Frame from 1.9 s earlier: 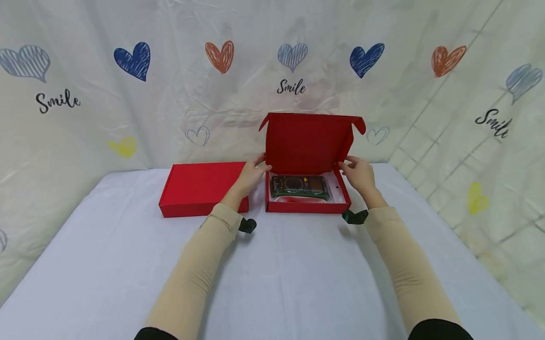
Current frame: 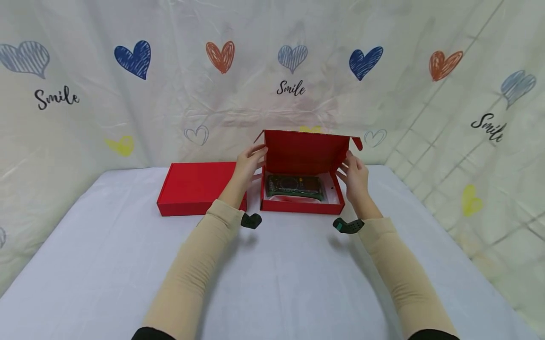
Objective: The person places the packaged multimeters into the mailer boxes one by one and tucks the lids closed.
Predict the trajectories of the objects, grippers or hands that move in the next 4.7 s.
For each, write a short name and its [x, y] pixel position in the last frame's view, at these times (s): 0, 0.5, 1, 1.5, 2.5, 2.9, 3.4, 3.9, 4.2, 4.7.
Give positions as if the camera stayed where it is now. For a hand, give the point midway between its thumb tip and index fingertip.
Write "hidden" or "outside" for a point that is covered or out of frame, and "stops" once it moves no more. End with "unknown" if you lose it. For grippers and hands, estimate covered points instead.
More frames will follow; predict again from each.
left hand: [273, 146] [272, 151] [272, 156] [271, 161] [272, 165] [270, 165] [273, 168] [272, 157] [274, 159] [275, 165]
right hand: [354, 151] [355, 155] [354, 160] [355, 165] [350, 166] [351, 171] [356, 169] [357, 160] [352, 163] [351, 168]

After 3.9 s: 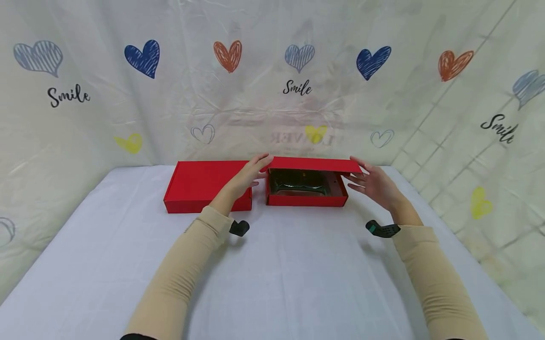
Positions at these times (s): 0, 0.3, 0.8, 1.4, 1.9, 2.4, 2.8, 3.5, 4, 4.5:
left hand: [278, 156] [280, 159] [280, 164] [281, 171] [281, 177] [281, 182] [281, 185] [287, 187] [290, 191] unknown
right hand: [364, 160] [358, 163] [357, 168] [355, 173] [353, 179] [352, 183] [352, 184] [338, 185] stops

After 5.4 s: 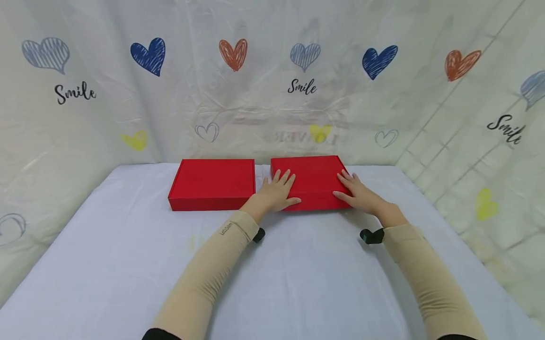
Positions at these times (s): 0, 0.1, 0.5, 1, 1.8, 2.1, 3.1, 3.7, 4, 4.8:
right hand: [344, 184] [342, 184] [341, 186] [341, 186] [353, 189] [359, 191] [363, 198] stops

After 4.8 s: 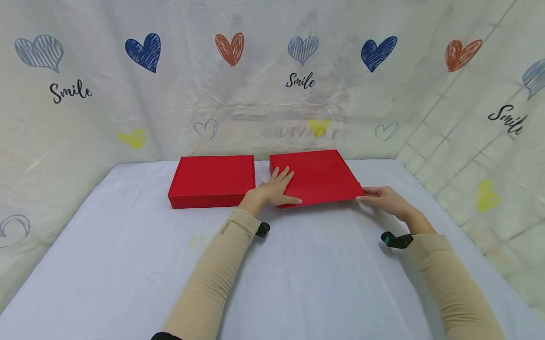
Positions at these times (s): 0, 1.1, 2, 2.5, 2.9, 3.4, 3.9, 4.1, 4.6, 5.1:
right hand: [366, 194] [345, 182] [342, 186] stops

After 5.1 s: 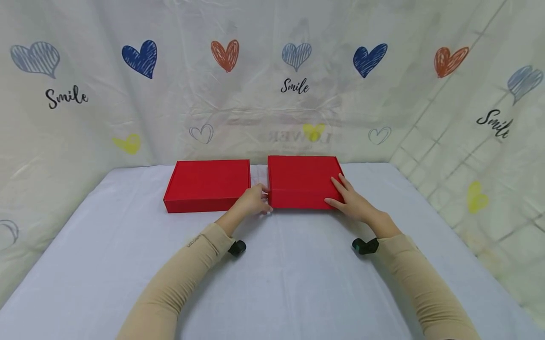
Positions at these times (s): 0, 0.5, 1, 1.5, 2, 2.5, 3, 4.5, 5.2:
left hand: [278, 201] [278, 202] [279, 202] [278, 199] [278, 194] [290, 185] [298, 184] [295, 190] [293, 191]

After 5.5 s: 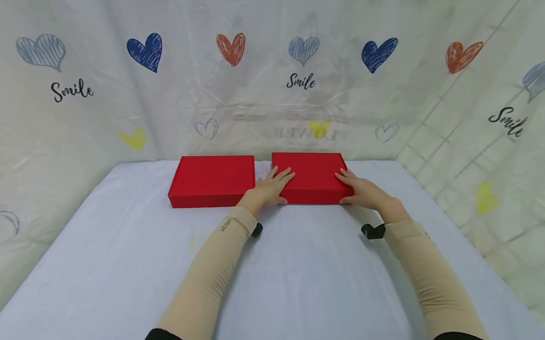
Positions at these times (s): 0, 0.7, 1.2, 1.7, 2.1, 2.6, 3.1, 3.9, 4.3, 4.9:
right hand: [345, 187] [346, 187] [345, 187] [344, 187] [343, 185] [343, 186] [346, 179] [371, 158] [382, 159] [387, 165]

